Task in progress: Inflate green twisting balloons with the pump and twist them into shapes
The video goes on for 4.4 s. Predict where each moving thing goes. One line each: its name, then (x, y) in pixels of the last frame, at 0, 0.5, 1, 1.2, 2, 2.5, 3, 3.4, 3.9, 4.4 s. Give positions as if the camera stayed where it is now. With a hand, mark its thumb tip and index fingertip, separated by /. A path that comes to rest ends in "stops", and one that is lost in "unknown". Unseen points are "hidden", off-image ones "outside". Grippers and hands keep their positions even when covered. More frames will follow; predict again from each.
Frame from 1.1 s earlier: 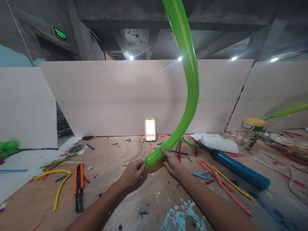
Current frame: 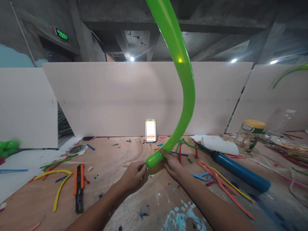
long green twisting balloon: (189, 93) (188, 95) (181, 96) (187, 95) (185, 95) (186, 94) (180, 108) (177, 106) (177, 104) (174, 110)
right hand: (161, 149)/(161, 151) (160, 150)/(161, 151) (160, 150)/(159, 152) (155, 154)/(154, 155) (153, 156)/(153, 156) (153, 157)/(152, 157) (159, 150)/(159, 151) (158, 151)/(160, 151) (158, 152)/(159, 152) (152, 159)/(151, 158)

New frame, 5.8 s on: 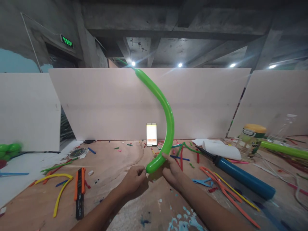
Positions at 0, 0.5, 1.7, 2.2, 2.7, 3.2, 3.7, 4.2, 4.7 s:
long green twisting balloon: (170, 118) (179, 119) (173, 117) (190, 135) (161, 148) (151, 144) (141, 149) (143, 151) (179, 138)
left hand: (146, 171)/(142, 178) (147, 172)/(144, 181) (158, 177)/(154, 189) (132, 158)/(128, 166) (103, 146)/(97, 152) (79, 145)/(72, 152) (63, 150)/(57, 157) (84, 147)/(75, 151) (121, 148)/(119, 158)
right hand: (161, 153)/(160, 155) (167, 149)/(169, 154) (165, 151)/(167, 159) (182, 139)/(183, 141) (196, 135)/(197, 138) (209, 134)/(209, 137) (220, 138)/(223, 139) (215, 134)/(206, 134) (155, 171)/(152, 162)

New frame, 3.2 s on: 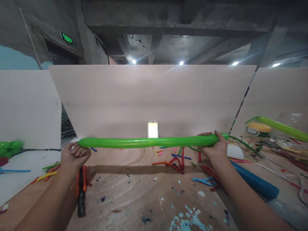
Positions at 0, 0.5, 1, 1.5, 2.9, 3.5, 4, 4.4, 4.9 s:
long green twisting balloon: (153, 142) (143, 148) (145, 149) (182, 137) (117, 107) (128, 107) (153, 106) (143, 102) (119, 117)
left hand: (80, 143)/(73, 150) (64, 148)/(58, 155) (85, 145)/(76, 150) (123, 146)/(121, 156) (150, 163)/(151, 172) (150, 165)/(143, 177) (147, 160)/(144, 176) (142, 154)/(145, 161) (146, 160)/(145, 164)
right hand: (212, 132)/(212, 135) (223, 137)/(226, 138) (218, 133)/(208, 133) (157, 170)/(154, 161) (143, 175)/(144, 191) (148, 169)/(145, 181) (148, 167)/(146, 174) (149, 165)/(150, 174) (147, 170)/(148, 176)

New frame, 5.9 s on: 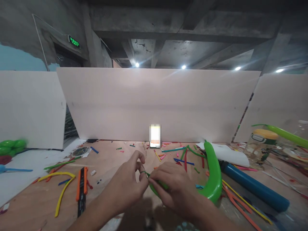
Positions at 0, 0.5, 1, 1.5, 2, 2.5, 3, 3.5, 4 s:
long green twisting balloon: (212, 191) (214, 198) (216, 201) (224, 204) (204, 170) (199, 176) (196, 172) (205, 168) (210, 171)
left hand: (144, 175)/(144, 165) (150, 188)/(147, 183) (154, 187)/(153, 188) (156, 180)/(150, 185) (152, 196)/(156, 184) (149, 203)/(154, 185) (156, 188)/(151, 175) (157, 183)/(157, 184) (154, 179)/(152, 182)
right hand: (151, 182)/(151, 187) (152, 174)/(154, 182) (153, 175)/(156, 177) (154, 169)/(151, 178) (162, 178)/(152, 174) (159, 176)/(156, 178) (163, 169)/(161, 175) (158, 178)/(155, 182) (158, 180)/(156, 185)

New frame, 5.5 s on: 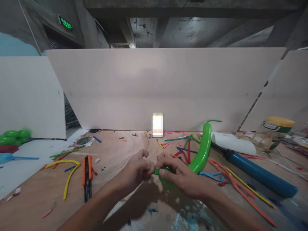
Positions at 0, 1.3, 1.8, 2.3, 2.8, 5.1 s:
long green twisting balloon: (196, 167) (193, 167) (202, 156) (192, 174) (192, 171) (163, 107)
left hand: (148, 169)/(147, 155) (148, 167)/(146, 162) (138, 151)/(134, 152) (178, 158)/(182, 153) (159, 145)/(162, 151) (104, 114)/(102, 117)
right hand: (158, 172)/(157, 175) (161, 162)/(164, 172) (182, 144)/(183, 152) (179, 139)/(178, 148) (159, 137)/(162, 138) (167, 178)/(164, 154)

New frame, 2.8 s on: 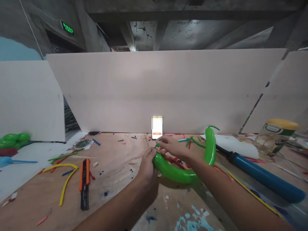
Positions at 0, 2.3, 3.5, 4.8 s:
long green twisting balloon: (192, 176) (162, 110) (170, 173) (180, 155)
left hand: (157, 149)/(161, 155) (102, 117)/(99, 121) (140, 129)/(139, 138) (143, 129)/(144, 133)
right hand: (158, 140)/(161, 141) (164, 186)/(161, 159) (166, 148)/(173, 155) (190, 126)/(188, 128)

